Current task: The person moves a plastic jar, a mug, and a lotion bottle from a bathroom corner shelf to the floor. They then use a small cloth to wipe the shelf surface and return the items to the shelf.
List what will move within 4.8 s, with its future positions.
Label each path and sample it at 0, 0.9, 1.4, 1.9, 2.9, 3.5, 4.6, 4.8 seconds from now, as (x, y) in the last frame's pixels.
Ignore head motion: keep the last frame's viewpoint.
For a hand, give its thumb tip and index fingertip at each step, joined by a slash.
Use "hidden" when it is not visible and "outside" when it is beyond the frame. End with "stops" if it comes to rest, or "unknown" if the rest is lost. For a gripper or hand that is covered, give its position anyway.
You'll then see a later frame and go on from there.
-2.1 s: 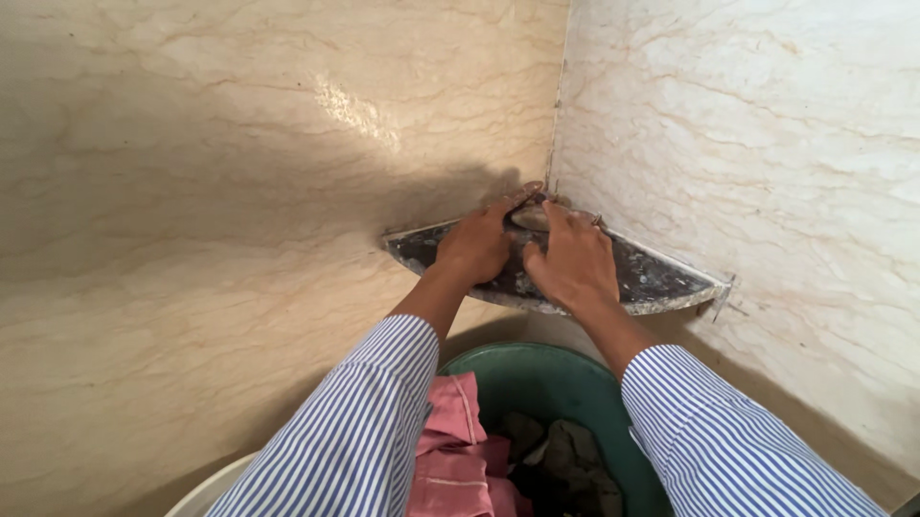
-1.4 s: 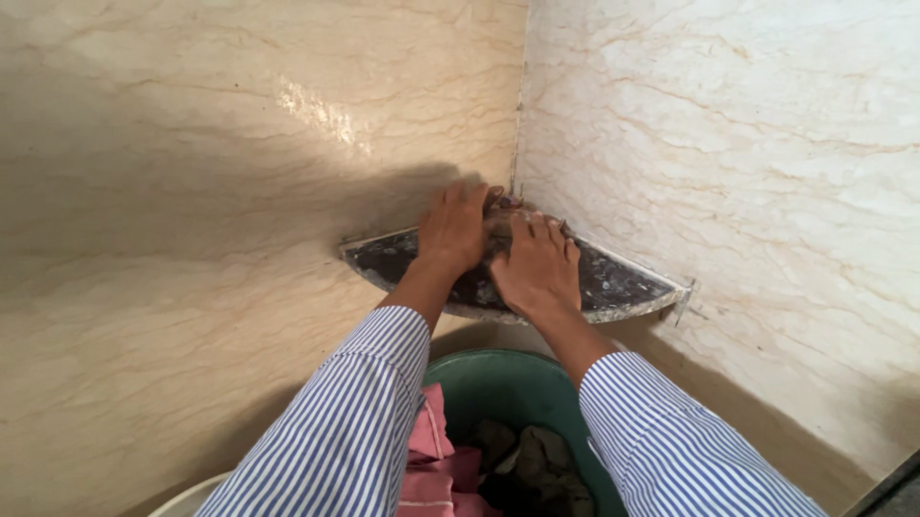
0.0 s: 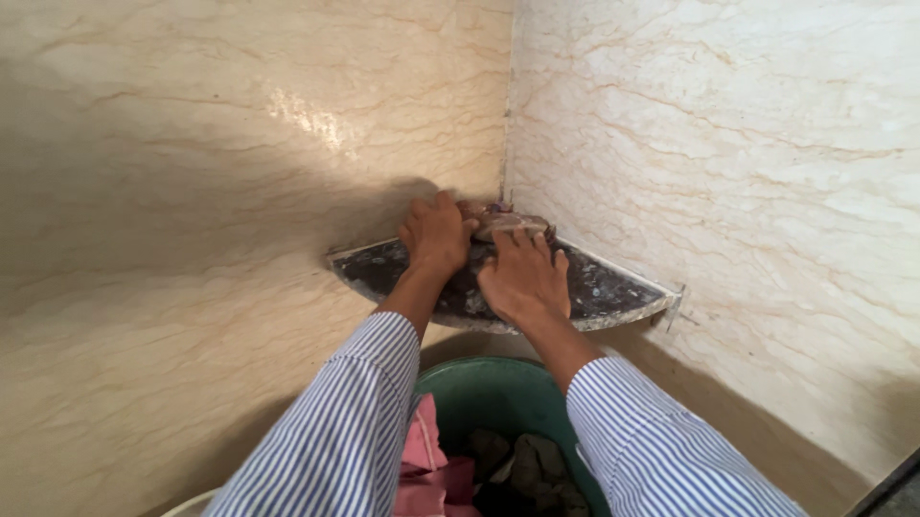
reddish-brown speckled scrubbing stone: (469, 211) (332, 281) outside hidden hidden hidden hidden hidden
left hand: (476, 222)/(446, 202) (380, 288)/(329, 214) outside unknown
right hand: (491, 262)/(500, 228) (389, 288)/(365, 226) outside outside unknown

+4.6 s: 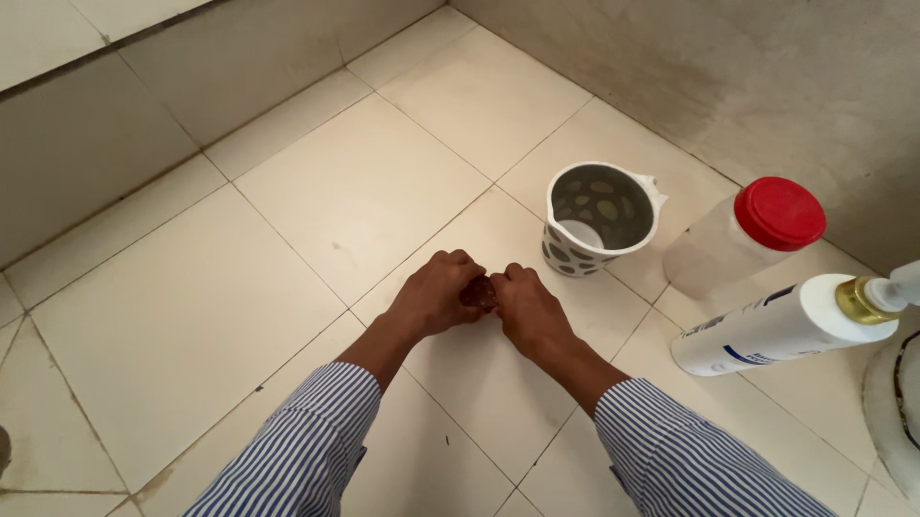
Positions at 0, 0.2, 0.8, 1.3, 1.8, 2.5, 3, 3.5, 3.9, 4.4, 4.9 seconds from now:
reddish-brown speckled scrubbing stone: (479, 293) (478, 294) (477, 298) (478, 299) (475, 313) stops
left hand: (477, 315)/(479, 281) (480, 315)/(479, 280) (481, 317)/(476, 291) (481, 318)/(478, 290) (477, 315)/(471, 266) (617, 114)/(638, 70) outside outside unknown
right hand: (502, 307)/(499, 295) (503, 306)/(498, 297) (508, 313)/(500, 302) (508, 314)/(503, 305) (501, 307)/(507, 294) (715, 155)/(719, 106) outside unknown

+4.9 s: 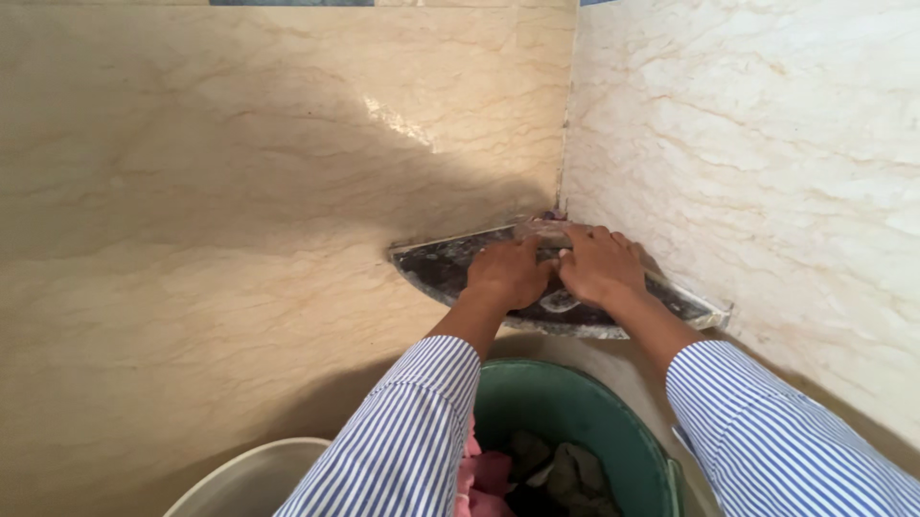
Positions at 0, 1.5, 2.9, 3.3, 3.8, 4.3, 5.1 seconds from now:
gray-brown oval pumice stone: (548, 231) (522, 247) outside hidden hidden hidden outside
left hand: (557, 262)/(534, 241) (503, 249)/(498, 220) outside outside outside outside outside
right hand: (565, 256)/(572, 229) (556, 250)/(552, 234) outside outside outside outside outside

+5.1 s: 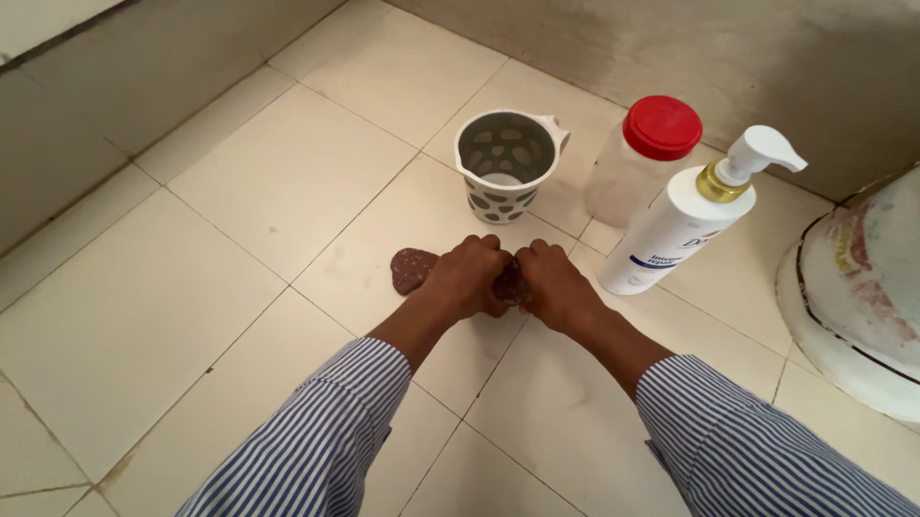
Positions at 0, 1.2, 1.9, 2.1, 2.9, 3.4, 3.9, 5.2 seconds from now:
gray-brown oval pumice stone: (512, 283) (509, 283) (510, 286) (511, 289) (512, 293) (510, 292) (510, 313) (510, 313)
left hand: (495, 312)/(499, 277) (497, 312)/(500, 278) (503, 314)/(503, 281) (502, 317)/(504, 283) (504, 321)/(504, 287) (505, 322)/(503, 282) (513, 301)/(495, 279) outside
right hand: (524, 298)/(521, 274) (522, 303)/(519, 276) (527, 303)/(523, 278) (529, 304)/(525, 281) (531, 308)/(527, 284) (532, 304)/(528, 281) (528, 291)/(525, 277) outside

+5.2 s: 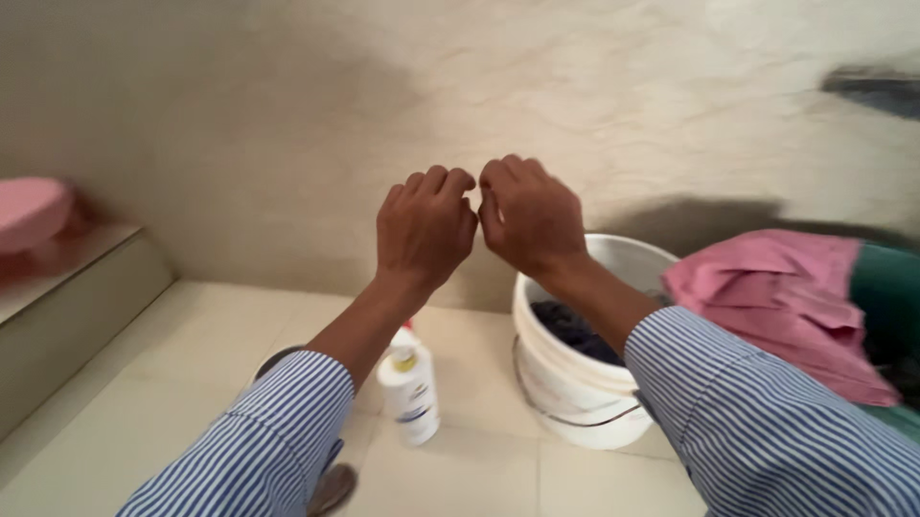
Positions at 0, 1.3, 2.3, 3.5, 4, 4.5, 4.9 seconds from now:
left hand: (460, 201)/(464, 191) (720, 6)/outside outside outside outside outside outside
right hand: (488, 191)/(491, 189) outside outside outside outside outside outside

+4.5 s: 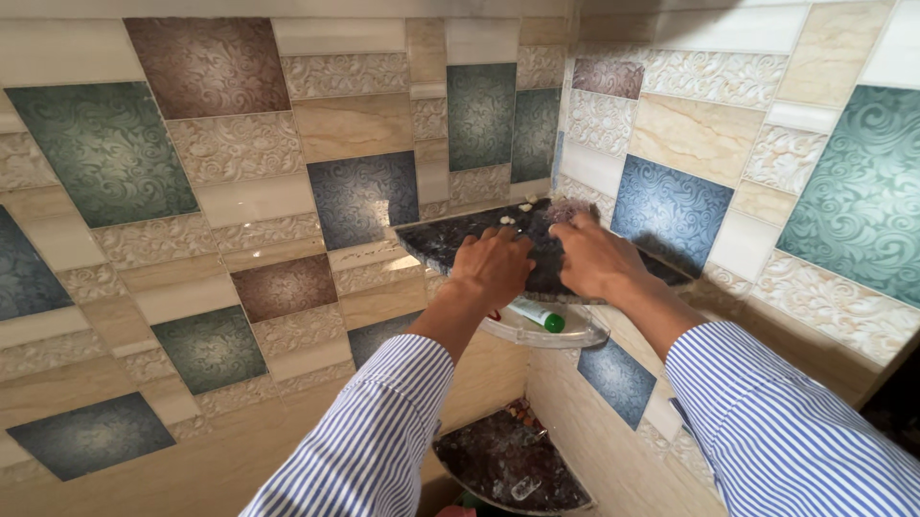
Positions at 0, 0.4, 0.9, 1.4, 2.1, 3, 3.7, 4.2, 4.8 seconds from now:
pinkish-brown mesh scrubber: (572, 213) (572, 213) (572, 213) (572, 213) (567, 229) (565, 256) (551, 277) (557, 288) (517, 305)
left hand: (530, 266)/(523, 254) (544, 258)/(537, 242) (552, 255)/(542, 243) (557, 238)/(544, 223) (555, 241)/(554, 238) (549, 271)/(551, 260) (552, 273)/(547, 256) (544, 279)/(556, 258) (516, 298)/(527, 271)
right hand: (566, 267)/(554, 230) (578, 271)/(556, 228) (581, 261)/(562, 236) (590, 258)/(571, 245) (591, 253)/(567, 243) (568, 278)/(570, 258) (582, 269)/(569, 269) (575, 289)/(569, 273) (535, 307)/(528, 289)

